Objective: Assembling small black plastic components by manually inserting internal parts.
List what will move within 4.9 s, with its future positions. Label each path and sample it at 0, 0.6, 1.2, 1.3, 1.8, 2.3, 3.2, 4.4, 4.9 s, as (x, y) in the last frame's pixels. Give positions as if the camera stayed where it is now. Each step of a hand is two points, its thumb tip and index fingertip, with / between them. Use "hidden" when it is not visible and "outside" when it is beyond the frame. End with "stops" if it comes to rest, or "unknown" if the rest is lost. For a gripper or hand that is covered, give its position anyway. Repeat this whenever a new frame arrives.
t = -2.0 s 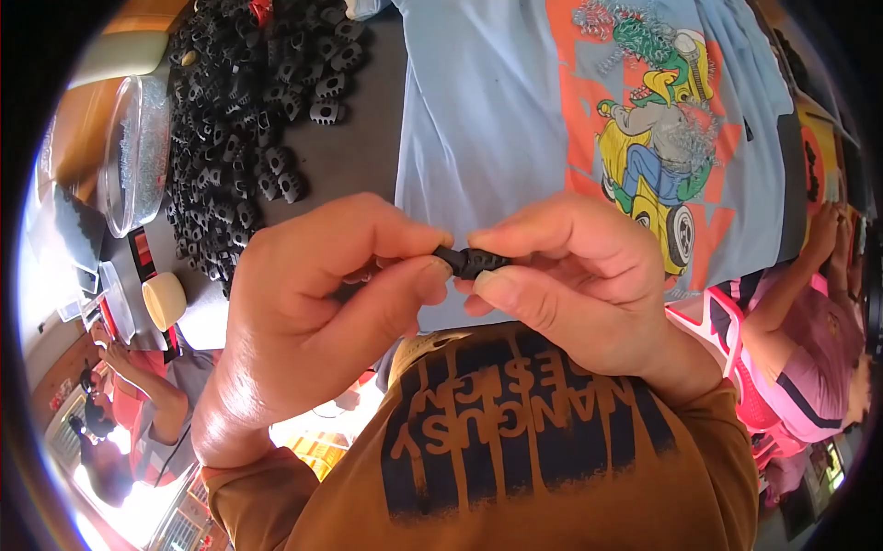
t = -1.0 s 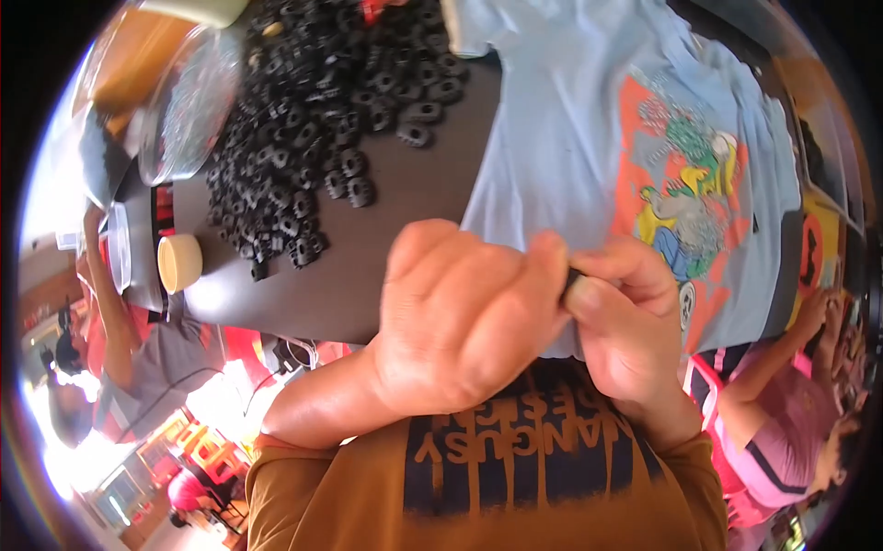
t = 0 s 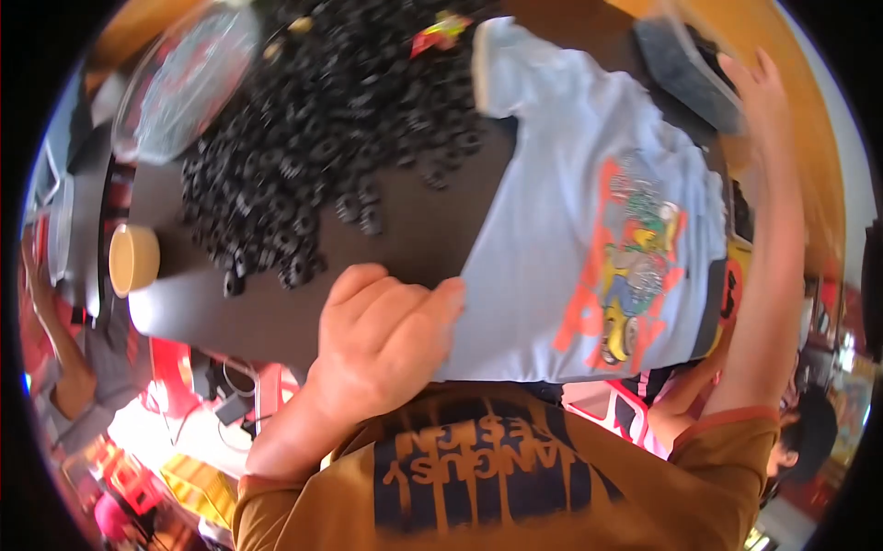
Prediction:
black plastic cord-lock housing: (370, 219) hidden hidden hidden (485, 309) (564, 354) (589, 329) hidden (493, 348)
small metal coil spring: hidden hidden hidden hidden hidden hidden (569, 260) hidden (496, 347)
left hand: (437, 307)/(455, 287) (362, 253)/(361, 217) (432, 294)/(432, 261) (431, 294)/(433, 259) (456, 317)/(472, 294) (476, 288)/(487, 275) (544, 262)/(557, 253) (478, 371)/(524, 335) (303, 287)/(300, 263)
right hand: (725, 55)/(746, 49) (468, 360)/(461, 320) (480, 319)/(475, 280) (477, 319)/(475, 281) (480, 335)/(492, 279) (512, 374)/(536, 341) (543, 348)/(554, 316) (516, 352)/(528, 325) (487, 365)/(491, 329)

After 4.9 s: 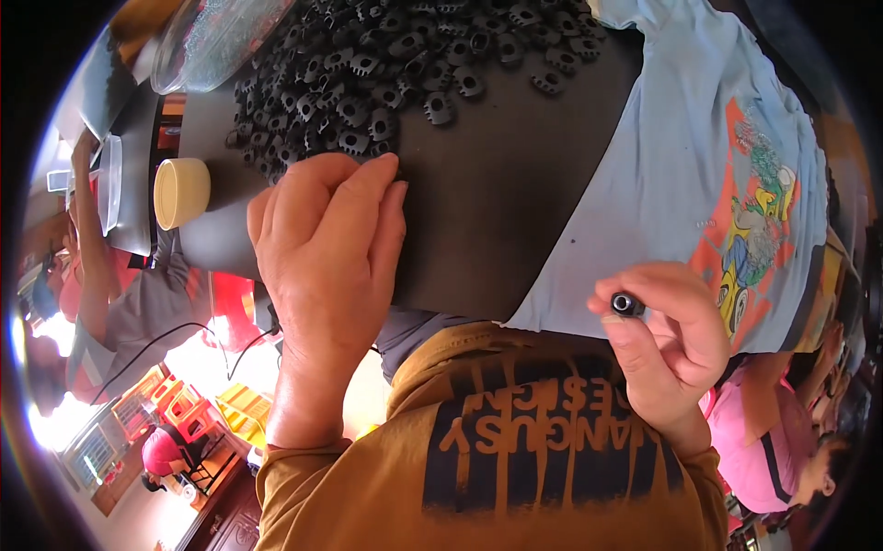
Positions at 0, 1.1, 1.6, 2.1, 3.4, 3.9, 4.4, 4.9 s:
black plastic cord-lock housing: (626, 304) (594, 293) (605, 285) (602, 288) hidden hidden hidden hidden
black plastic cord-lock housing: hidden (363, 184) (363, 184) (363, 184) (363, 184) (363, 184) (434, 214) (538, 264)
left hand: (388, 193)/(385, 162) (560, 281)/(589, 256) (570, 271)/(590, 250) (557, 286)/(585, 256) (553, 284)/(581, 266) (561, 288)/(590, 271) (383, 184)/(368, 160) (513, 288)/(507, 225)
right hand: (604, 323)/(623, 279) (586, 318)/(596, 278) (591, 309)/(600, 283) (595, 304)/(608, 282) unknown

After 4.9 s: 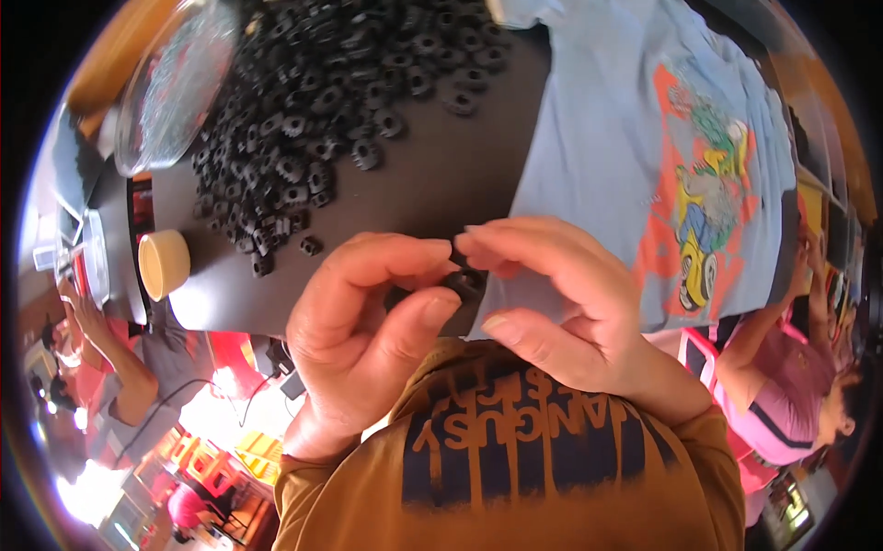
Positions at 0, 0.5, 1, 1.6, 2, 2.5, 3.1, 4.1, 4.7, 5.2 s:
black plastic cord-lock housing: (459, 282) (564, 345) (556, 354) (549, 361) (561, 356) (560, 352) (627, 294) hidden (574, 307) (569, 311)
small metal coil spring: hidden hidden hidden hidden hidden hidden (627, 222) hidden hidden (564, 311)
left hand: (448, 305)/(427, 253) (537, 219)/(554, 197) (653, 192)/(682, 187) (685, 211)/(708, 201) (671, 206)/(703, 203) (669, 194)/(696, 186) (631, 217)/(610, 190) (541, 344)/(558, 316) (429, 276)/(419, 258) (331, 220)/(323, 205)
right hand: (489, 322)/(482, 247) (548, 362)/(566, 317) (549, 374)/(565, 334) (551, 380)/(563, 351) (559, 376)/(567, 341) (549, 376)/(571, 336) (598, 318)/(622, 269) (539, 347)/(561, 326) (562, 338)/(570, 293) (554, 335)/(564, 294)

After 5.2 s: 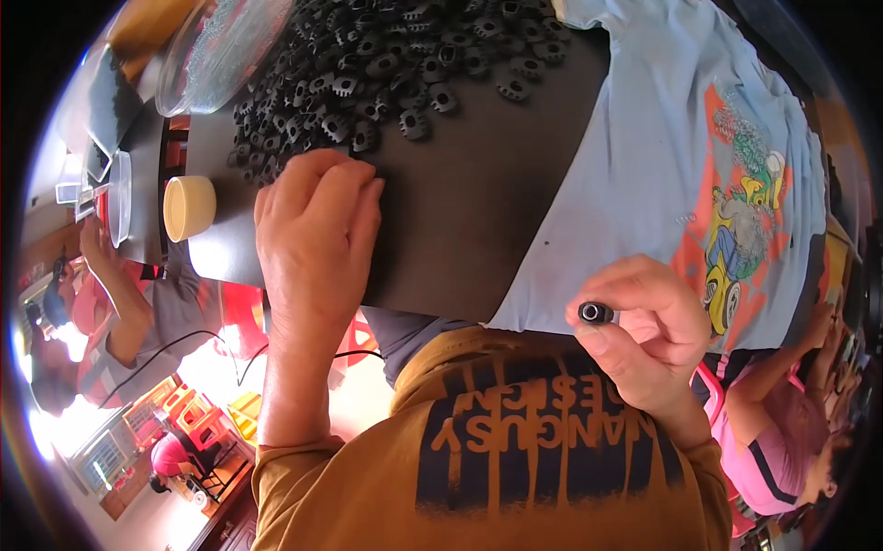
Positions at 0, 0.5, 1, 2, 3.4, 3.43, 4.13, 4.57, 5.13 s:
black plastic cord-lock housing: (596, 313) (590, 303) (591, 297) (582, 299) (609, 275) (633, 281) hidden hidden hidden
small metal coil spring: (590, 313) (583, 302) (583, 295) hidden hidden hidden hidden hidden hidden
small black plastic plunger: hidden hidden hidden hidden (593, 267) (617, 270) hidden hidden hidden
black plastic cord-lock housing: (513, 90) (513, 90) (513, 90) (513, 90) (513, 90) (513, 90) (513, 90) (513, 90) (568, 158)
left hand: (366, 186)/(360, 170) (443, 200)/(468, 178) (479, 234)/(516, 202) (513, 300)/(556, 291) (569, 277)/(620, 208) (564, 282)/(612, 211) (549, 244)/(584, 223) (608, 275)/(645, 227) (497, 101)/(495, 72)
right hand: (576, 336)/(594, 295) (582, 328)/(599, 288) (575, 323)/(594, 284) (568, 313)/(577, 293) (616, 308)/(611, 269) (641, 304)/(640, 260) (779, 164)/(782, 98) (616, 341)/(627, 319) (606, 325)/(613, 311)

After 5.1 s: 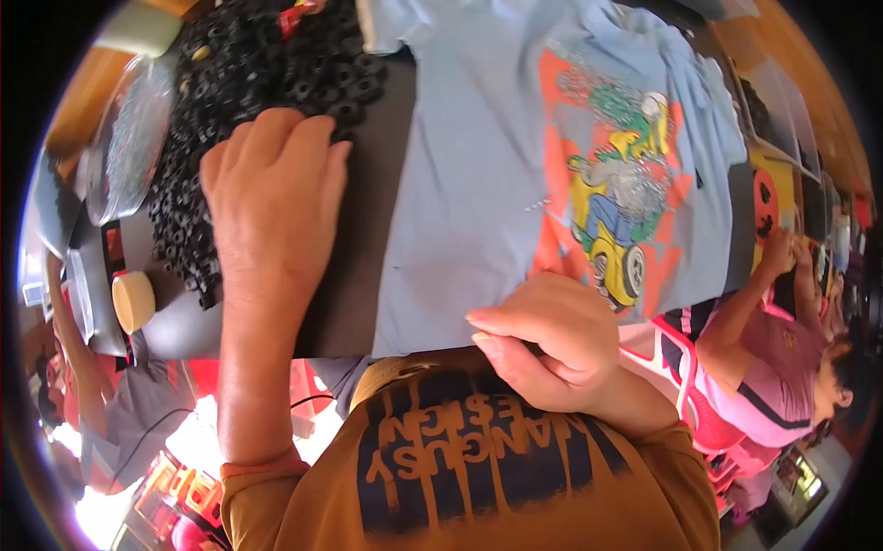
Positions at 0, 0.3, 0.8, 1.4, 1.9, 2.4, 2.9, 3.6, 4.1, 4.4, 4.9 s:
black plastic cord-lock housing: (391, 187) (428, 222) (530, 300) (521, 299) (515, 294) (537, 313) (528, 315) (485, 317) (479, 321) (477, 319) (475, 314)
small metal coil spring: (535, 205) (535, 205) (511, 205) (477, 205) (492, 303) (513, 309) (530, 315) (481, 317) hidden hidden hidden
small black plastic plunger: (261, 285) (261, 285) (261, 285) (261, 285) (261, 285) (261, 285) (261, 285) (384, 326) (457, 314) (460, 314) hidden
left hand: (334, 152)/(325, 128) (398, 230)/(404, 213) (495, 230)/(510, 206) (451, 220)/(468, 202) (446, 305)/(472, 283) (494, 326)/(518, 301) (374, 333)/(363, 307) (366, 337)/(367, 311) (445, 331)/(443, 310) (432, 327)/(444, 308) (429, 317)/(449, 302)
right hand: (488, 330)/(479, 318) (484, 322)/(495, 277) (516, 322)/(528, 286) (504, 322)/(517, 287) (507, 318)/(513, 277) (512, 328)/(517, 296) (515, 336)/(516, 295) (478, 343)/(478, 296) (474, 343)/(470, 311) (469, 335)/(473, 308) (471, 329)/(473, 303)

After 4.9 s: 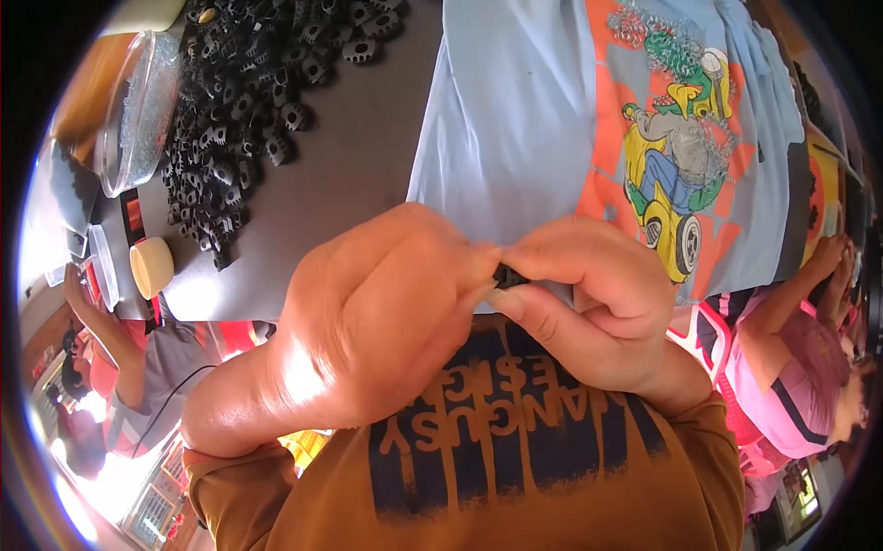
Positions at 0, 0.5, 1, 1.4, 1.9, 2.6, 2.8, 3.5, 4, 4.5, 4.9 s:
black plastic cord-lock housing: (509, 277) (521, 269) (603, 224) hidden hidden hidden hidden hidden hidden hidden hidden
black plastic cord-lock housing: hidden hidden hidden hidden hidden (500, 213) (534, 233) (532, 257) (531, 276) (553, 262) (538, 288)
small metal coil spring: hidden hidden hidden hidden hidden hidden hidden hidden (600, 90) (529, 229) hidden
left hand: (455, 277)/(479, 262) (497, 277)/(509, 227) (500, 268)/(515, 205) (424, 269)/(426, 246) (345, 120)/(342, 91) (467, 233)/(479, 195) (463, 245)/(477, 207) (608, 43)/(610, 30) (565, 83)/(575, 65) (494, 229)/(491, 187) (469, 299)/(501, 276)
right hand: (503, 294)/(507, 264) (525, 294)/(522, 266) (620, 241)/(616, 196) unknown

